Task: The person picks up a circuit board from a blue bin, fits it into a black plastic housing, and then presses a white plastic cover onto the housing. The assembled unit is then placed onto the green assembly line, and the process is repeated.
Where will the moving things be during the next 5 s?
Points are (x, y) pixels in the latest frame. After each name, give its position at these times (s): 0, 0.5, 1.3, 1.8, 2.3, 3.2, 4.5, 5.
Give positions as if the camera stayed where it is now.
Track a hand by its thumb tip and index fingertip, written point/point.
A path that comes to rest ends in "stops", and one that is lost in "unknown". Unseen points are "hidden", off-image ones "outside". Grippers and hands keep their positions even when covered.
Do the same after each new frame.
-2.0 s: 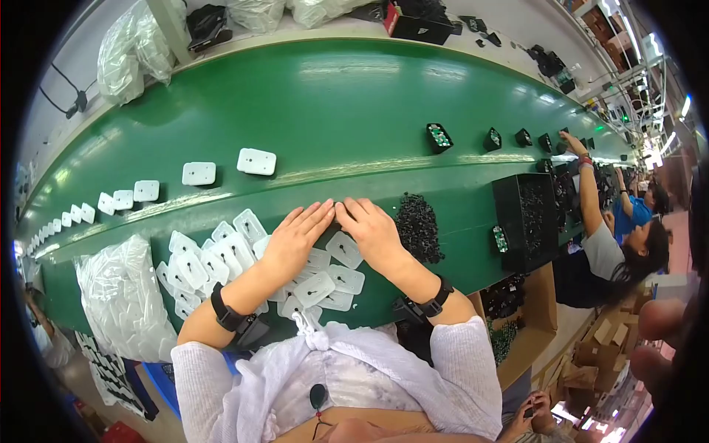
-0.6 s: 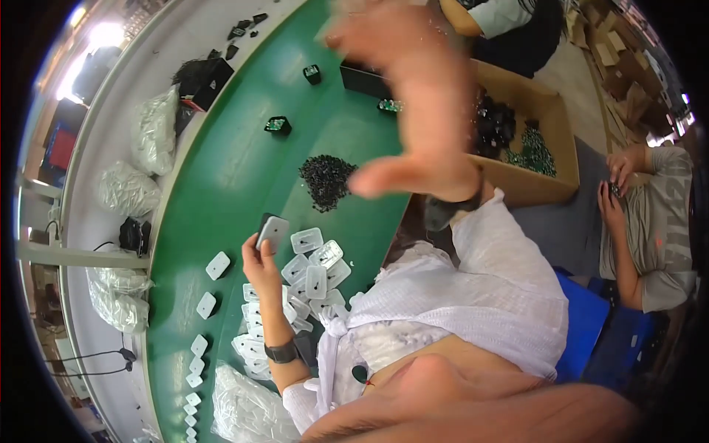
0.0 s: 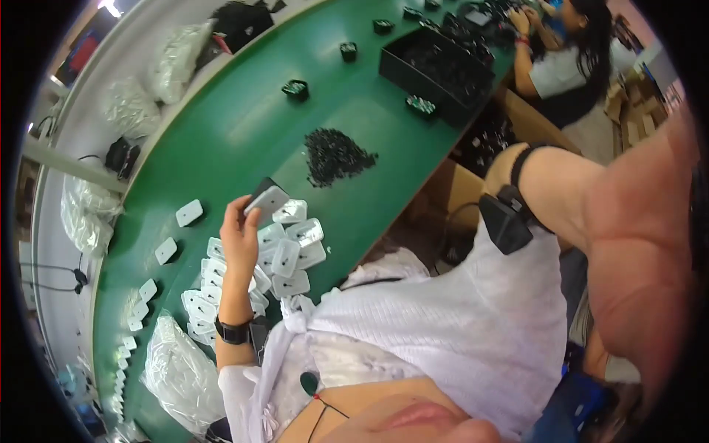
black housing with white cover: (266, 199) (280, 198) (257, 188) (332, 177) (297, 203) (250, 172) (205, 190) (193, 198)
left hand: (256, 209)/(251, 198) (260, 209)/(256, 196) (233, 197)/(231, 193) (277, 187)/(276, 182) (264, 205)/(262, 199) (251, 188)/(256, 184) (204, 224)/(210, 223) (283, 217)/(274, 198)

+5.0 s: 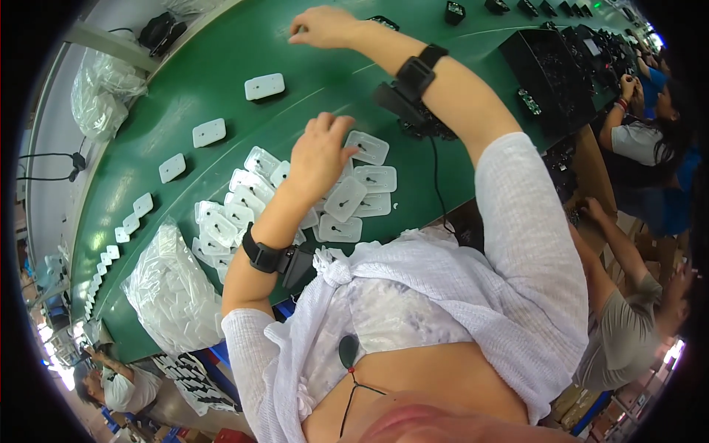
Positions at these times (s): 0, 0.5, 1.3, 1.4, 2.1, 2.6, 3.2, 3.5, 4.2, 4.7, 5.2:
black housing with circuit board: (382, 23) (375, 26) (391, 33) (384, 34) (351, 112) (350, 118) (354, 97) (339, 91) (329, 94) (331, 101) (333, 110)
white plastic cover: (367, 147) (356, 118) (350, 113) (350, 114) (355, 123) (354, 113) (353, 100) (353, 94) (337, 100) (333, 103) (343, 113)
left hand: (351, 146)/(350, 122) (349, 125)/(333, 98) (359, 122)/(341, 78) (355, 125)/(338, 83) (320, 134)/(336, 102) (319, 143)/(339, 109) (344, 119)/(332, 94) (346, 103)/(343, 107) (334, 107)/(343, 114) (329, 111)/(323, 98) (337, 125)/(322, 95)
right hand: (291, 45)/(297, 33) (373, 32)/(382, 17) (392, 40)/(397, 25) (388, 40)/(393, 26) (364, 109)/(347, 97) (370, 117)/(351, 104) (356, 89)/(347, 79) (351, 91)/(341, 74) (337, 97)/(325, 79) (337, 97)/(325, 80) (341, 105)/(335, 88)

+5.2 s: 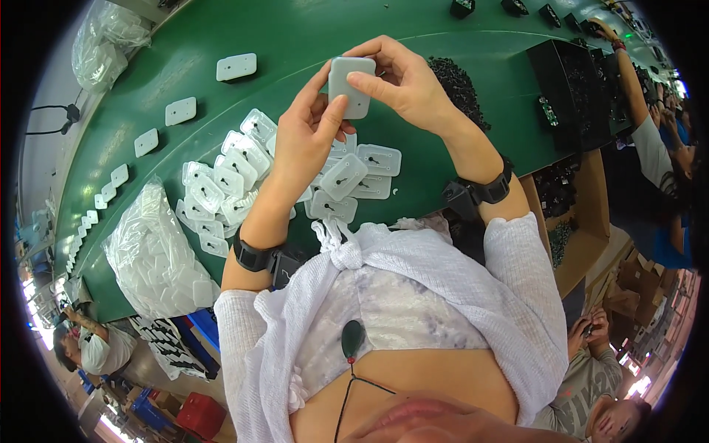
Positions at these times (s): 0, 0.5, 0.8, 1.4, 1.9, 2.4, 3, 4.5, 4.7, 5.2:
black housing with circuit board: (341, 83) (347, 79) (357, 84) (500, 171) (407, 101) (364, 101) (388, 74) (311, 93) stops
white plastic cover: (351, 87) (358, 89) (370, 94) (491, 207) (429, 114) (384, 110) (353, 108) stops
left hand: (343, 99)/(331, 65) (347, 103)/(339, 62) (360, 113)/(347, 65) (450, 223)/(476, 140) (380, 120)/(417, 71) (350, 117)/(359, 65) (278, 110)/(261, 93) (282, 116)/(300, 80) (277, 122)/(300, 86) (296, 117)/(297, 83)
right hand: (351, 79)/(347, 60) (362, 87)/(354, 61) (375, 93)/(365, 61) (498, 259)/(549, 123) (423, 126)/(439, 50) (366, 112)/(360, 82) (392, 84)/(391, 58) (323, 93)/(309, 74) (322, 95)/(309, 77) (320, 89)/(308, 72)

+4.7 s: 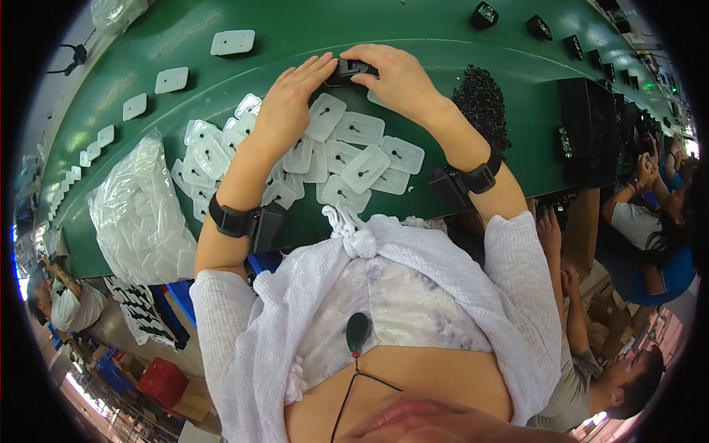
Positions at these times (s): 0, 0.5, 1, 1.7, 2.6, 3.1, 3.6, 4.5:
black housing with circuit board: (349, 72) (348, 64) (351, 49) (371, 67) (293, 22) (290, 30) stops
black housing with circuit board: (484, 16) (484, 16) (484, 16) (484, 16) (468, 8) (462, 6) (454, 30) (448, 40)
white plastic cover: (378, 97) (378, 97) (378, 97) (378, 97) (378, 97) (378, 97) (407, 103) (419, 100)
white plastic cover: hidden hidden (349, 50) (366, 68) (291, 13) (290, 20) stops
left hand: (302, 92)/(336, 60) (323, 92)/(333, 57) (337, 60)/(340, 57) (355, 70)/(354, 31) (290, 16)/(274, 26) (284, 24)/(251, 24) (387, 106)/(398, 73) (386, 98)/(420, 79)
right hand: (356, 75)/(347, 54) (355, 68)/(346, 48) (360, 43)/(356, 25) (359, 60)/(357, 36) (442, 4)/outside (447, 16)/(453, 1) (433, 28)/(430, 17) (438, 50)/(432, 21)

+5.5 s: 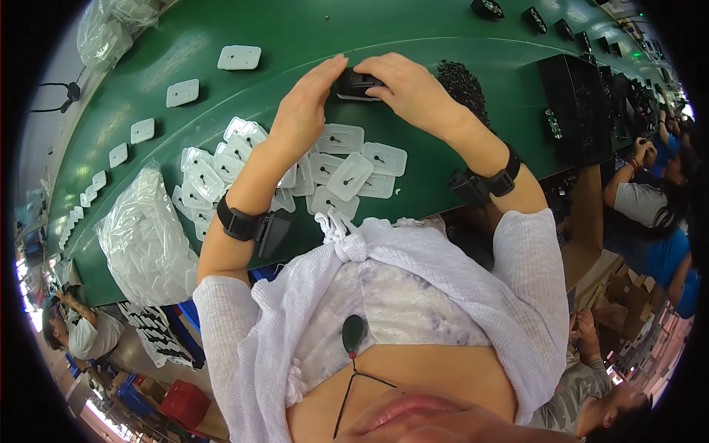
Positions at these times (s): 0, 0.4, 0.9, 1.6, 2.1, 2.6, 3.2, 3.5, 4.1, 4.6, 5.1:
black housing with circuit board: (359, 83) (352, 92) (353, 91) (348, 68) (351, 85) (326, 63) (287, 49) (285, 52) (275, 56) (253, 61) (253, 61)
white plastic cover: (357, 97) hidden hidden (353, 81) (358, 99) (340, 71) (286, 40) (284, 44) (273, 49) (252, 52) (252, 52)
left hand: (321, 91)/(341, 57) (314, 103)/(348, 72) (329, 108)/(349, 73) (345, 81)/(341, 70) (349, 106)/(341, 86) (339, 80)/(332, 43) (292, 40)/(263, 47) (288, 48)/(260, 33) (277, 48)/(264, 18) (239, 28)/outside (233, 48)/(229, 16)
right hand: (370, 90)/(359, 69) (370, 96)/(358, 77) (371, 96)/(355, 76) (369, 78)/(363, 47) (367, 100)/(363, 69) (382, 77)/(398, 29) (332, 19)/(327, 15) (300, 34)/(294, 32) (311, 11)/(307, 3) (622, 45)/(626, 48) (553, 63)/(554, 44)

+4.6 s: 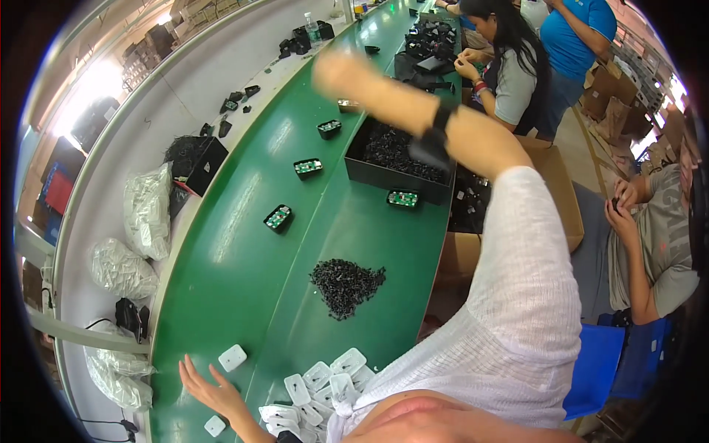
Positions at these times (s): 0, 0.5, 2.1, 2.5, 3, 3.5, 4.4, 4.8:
black housing with circuit board: (278, 218) (278, 218) (278, 218) (278, 218) (278, 218) (278, 218) (256, 256) (248, 269)
white plastic cover: (297, 390) (297, 390) (297, 390) (297, 390) (297, 390) (294, 389) (282, 352) (280, 349)
left hand: (206, 368)/(185, 355) (215, 383)/(194, 370) (239, 410)/(223, 399) (255, 418)/(239, 408) (268, 410)/(254, 404) (311, 388)/(280, 377) (289, 361)/(273, 342) (289, 358)/(271, 340)
right hand: (330, 86)/(332, 81) (321, 206)/(305, 198) (372, 246)/(370, 231) (351, 260)/(344, 243) (374, 268)/(366, 255) (355, 268)/(353, 259) (266, 259)/(243, 246) (258, 278)/(242, 260)

